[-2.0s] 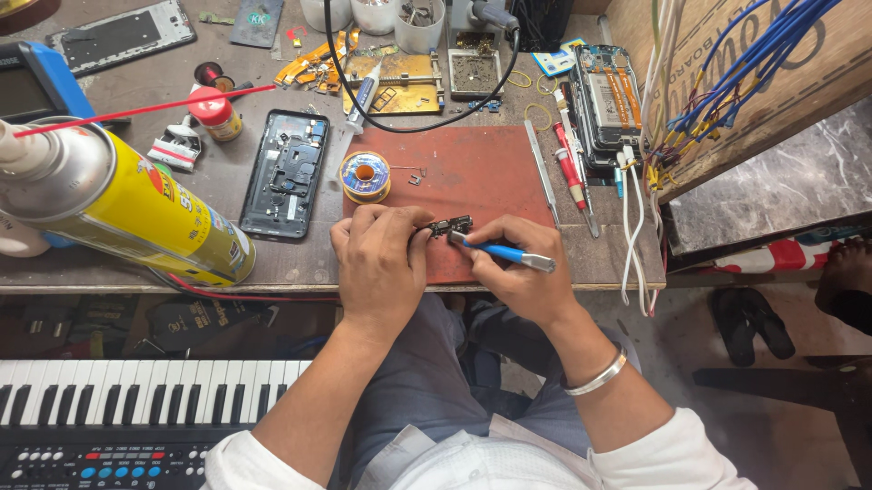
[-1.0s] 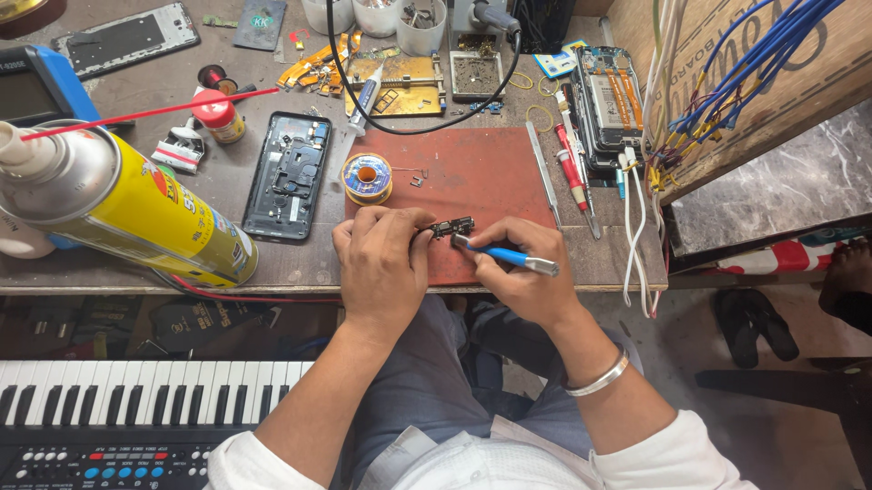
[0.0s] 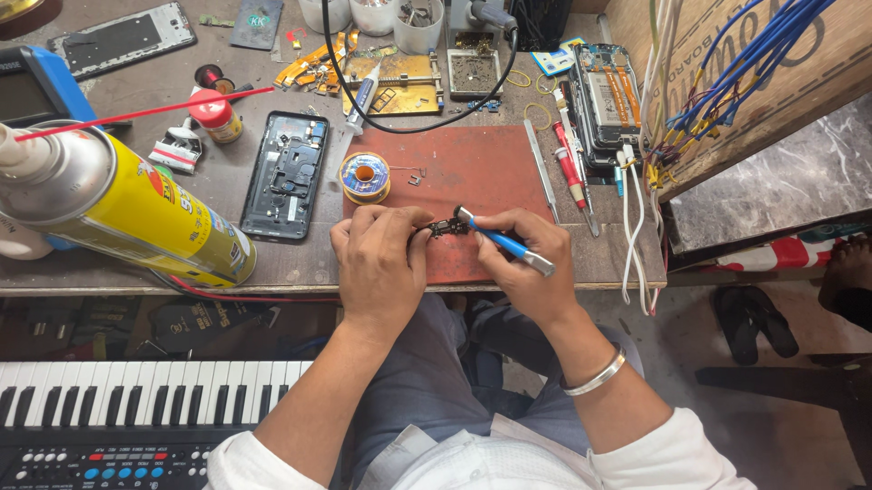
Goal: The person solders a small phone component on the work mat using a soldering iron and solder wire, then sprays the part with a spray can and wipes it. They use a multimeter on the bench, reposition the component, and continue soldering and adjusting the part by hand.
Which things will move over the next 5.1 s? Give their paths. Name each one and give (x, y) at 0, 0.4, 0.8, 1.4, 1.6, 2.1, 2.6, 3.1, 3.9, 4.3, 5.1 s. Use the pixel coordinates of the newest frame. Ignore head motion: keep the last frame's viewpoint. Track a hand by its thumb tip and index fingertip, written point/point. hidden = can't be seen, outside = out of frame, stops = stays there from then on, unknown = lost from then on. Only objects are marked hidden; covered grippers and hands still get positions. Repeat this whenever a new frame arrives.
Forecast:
blue-handled brush: (505, 242) (504, 250) (507, 247) (511, 252) (509, 247) (513, 243) (527, 244) (533, 226) (507, 227) (503, 227) (504, 233)
left hand: (427, 232)/(426, 219) (427, 232)/(427, 220) (427, 234)/(426, 221) (427, 233)/(427, 221) (428, 232)/(427, 220) (427, 233)/(427, 221) (428, 234)/(426, 219) (430, 235)/(414, 216) (448, 256)/(440, 227) (451, 258)/(445, 239) (453, 259)/(447, 242)
right hand: (481, 238)/(479, 224) (479, 245)/(476, 232) (485, 242)/(482, 228) (487, 248)/(484, 239) (486, 246)/(483, 235) (488, 244)/(484, 234) (494, 238)/(496, 235) (505, 219)/(503, 198) (477, 225)/(479, 210) stops

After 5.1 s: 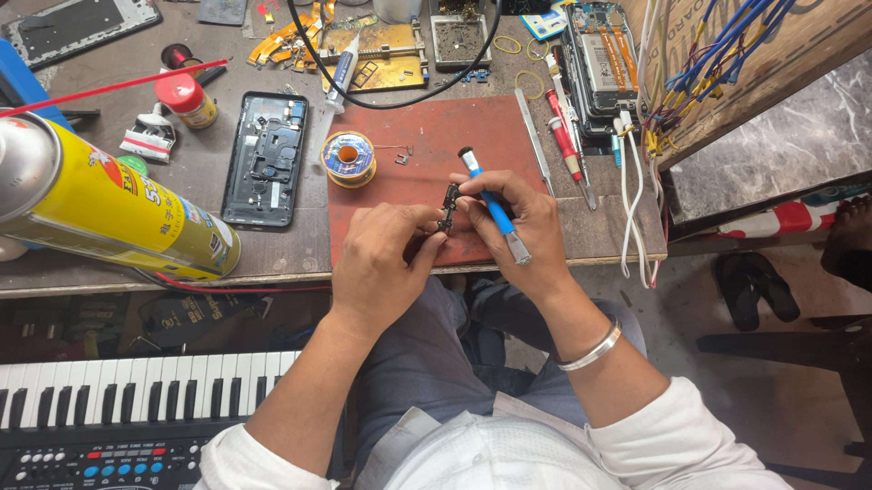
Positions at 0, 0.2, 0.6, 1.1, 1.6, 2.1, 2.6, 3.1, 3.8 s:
blue-handled brush: (495, 207) (493, 207) (491, 208) (492, 208) (498, 207) (501, 210) (501, 212) (495, 209) (524, 230)
flux syringe: (341, 78) (341, 78) (341, 78) (341, 78) (341, 78) (341, 78) (341, 78) (341, 78) (338, 111)
left hand: (442, 237)/(435, 219) (442, 236)/(435, 217) (443, 238)/(434, 213) (447, 241)/(433, 207) (448, 240)/(436, 206) (430, 219)/(424, 200) (426, 214)/(419, 186) (420, 224)/(419, 191) (342, 137)/(332, 130)
right hand: (463, 202)/(466, 189) (462, 202)/(465, 189) (464, 202)/(466, 187) (463, 199)/(466, 187) (465, 200)/(472, 188) (467, 202)/(480, 191) (467, 203)/(479, 194) (464, 200)/(474, 190) (496, 218)/(499, 205)

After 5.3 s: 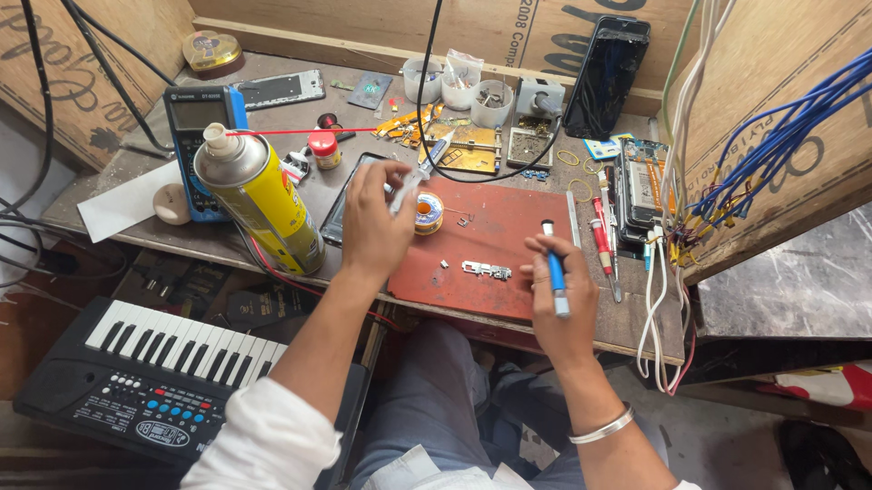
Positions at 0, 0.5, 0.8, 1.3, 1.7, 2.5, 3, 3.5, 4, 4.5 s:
blue-handled brush: (555, 269) (562, 249) (521, 224) (471, 221) (471, 221) (487, 217) (518, 209) (522, 224) (529, 225) (532, 228)
yellow spray can: (263, 201) (263, 201) (263, 201) (263, 201) (263, 201) (263, 201) (263, 201) (245, 189) outside outside
flux syringe: (420, 173) (437, 158) stops
left hand: (414, 192)/(405, 171) (372, 308)/(369, 293) (363, 343)/(359, 330) (351, 357)/(347, 346) (298, 329)/(287, 314) (298, 339)/(291, 326) (284, 263)/(212, 227) (304, 220)/(238, 186) outside outside
right hand: (540, 260)/(540, 240) (536, 245)/(539, 217) (514, 249)/(518, 211) (516, 245)/(515, 227) (481, 230)/(480, 217) (470, 227)/(488, 219) (519, 232)/(518, 221) (518, 244)/(520, 220) (523, 245)/(529, 222) (528, 246)/(533, 225)

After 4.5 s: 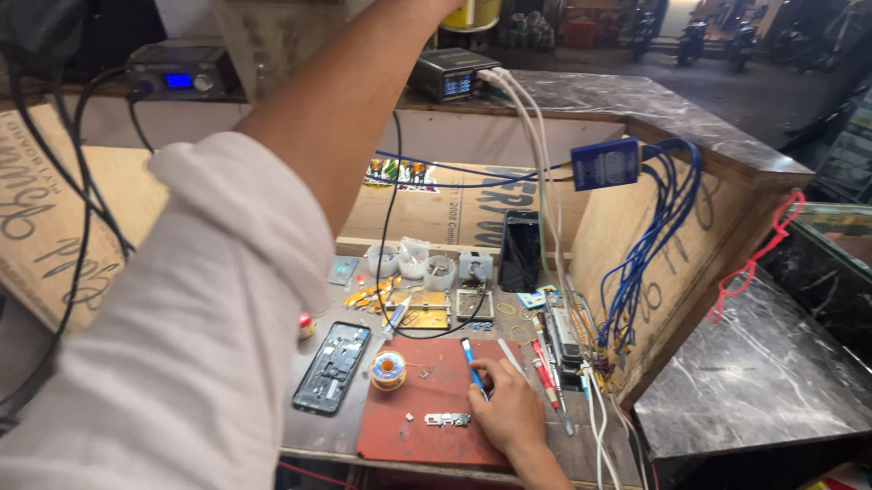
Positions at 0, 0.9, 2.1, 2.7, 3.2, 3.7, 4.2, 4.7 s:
small green and grey wire spool: hidden hidden hidden hidden (343, 383) (411, 440) (415, 454) (417, 464)
left hand: (463, 80)/(444, 85) (373, 227)/(357, 212) (258, 356)/(259, 337) (270, 341)/(266, 333) (367, 383)/(359, 378) (415, 423)/(410, 411) (407, 428)/(409, 413) (405, 426)/(412, 420)
right hand: (472, 387)/(474, 368) (472, 385)/(476, 367) (470, 382)/(472, 365) (473, 384)/(475, 368) (469, 380)/(477, 359) (462, 375)/(468, 358) (455, 366)/(459, 350) (440, 414)/(435, 396)

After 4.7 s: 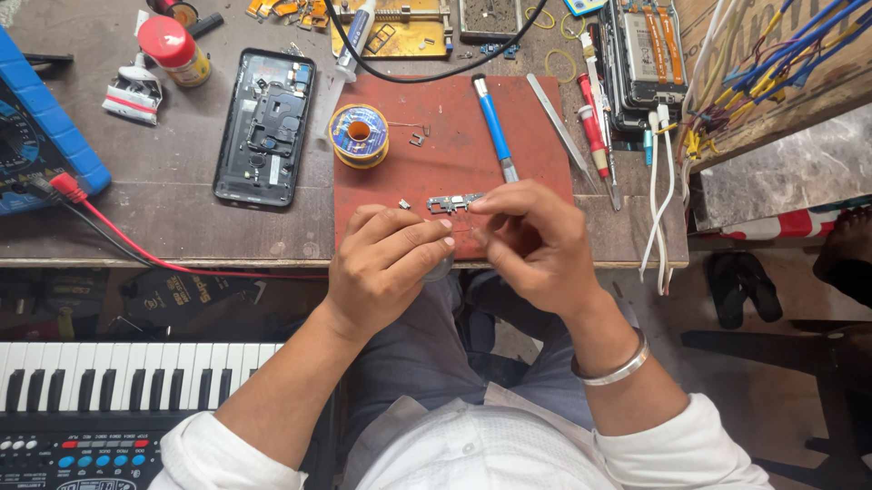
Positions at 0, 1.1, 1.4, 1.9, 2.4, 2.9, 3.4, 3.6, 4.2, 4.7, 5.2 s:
small green and grey wire spool: (437, 268) (447, 298) (433, 293) (433, 280) (447, 256) (453, 239) (455, 235) stops
soldering iron: outside outside outside outside (627, 225) (572, 246) (594, 265) stops
left hand: (433, 248)/(447, 243) (453, 281)/(456, 277) (435, 272)/(440, 273) (434, 256)/(438, 256) (449, 235)/(453, 230) (454, 226)/(456, 215) (450, 228)/(456, 212) (452, 227)/(457, 210) (451, 225)/(456, 208) (450, 226)/(455, 209) (445, 221)/(453, 205)
right hand: (485, 229)/(482, 207) (487, 257)/(493, 249) (544, 134)/(575, 105) outside (565, 184)/(575, 166) (529, 191)/(522, 161) (522, 199)/(522, 168) (511, 207)/(518, 177) (500, 213)/(506, 187) stops

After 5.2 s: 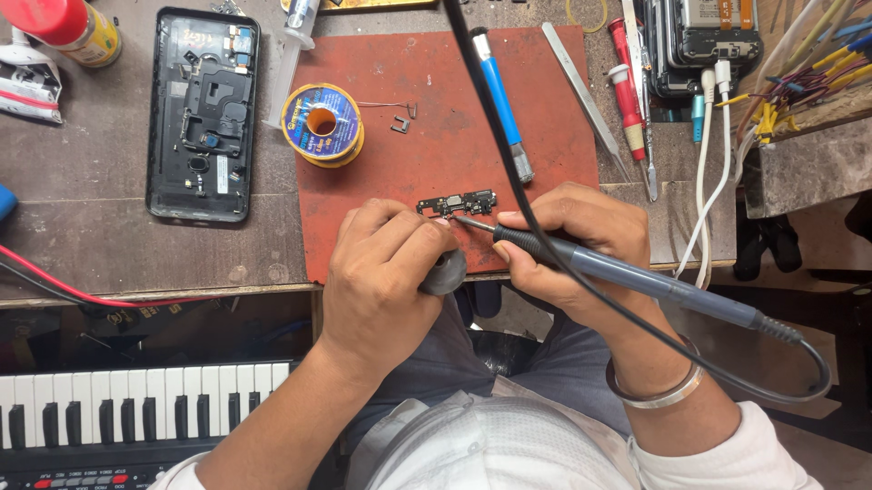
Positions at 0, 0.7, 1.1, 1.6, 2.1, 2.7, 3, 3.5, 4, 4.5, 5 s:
small green and grey wire spool: (443, 272) (441, 272) (441, 271) (447, 285) (448, 285) (453, 281) (454, 278) (450, 276) (439, 293) (447, 288) (449, 284)
soldering iron: (616, 272) (613, 272) (613, 274) (633, 275) (633, 277) (639, 279) stops
left hand: (437, 255)/(446, 240) (440, 251)/(443, 241) (441, 250)/(445, 240) (444, 270)/(451, 255) (445, 270)/(452, 255) (451, 263)/(458, 251) (450, 259)/(456, 247) (453, 249)/(458, 239) (460, 267)/(450, 249) (439, 272)/(460, 246) (429, 269)/(459, 248)
right hand: (508, 248)/(510, 215) (505, 247)/(508, 214) (504, 246)/(505, 215) (519, 241)/(529, 208) (522, 244)/(529, 212) (524, 242)/(533, 216) (522, 243)/(529, 217) (529, 240)/(538, 214) stops

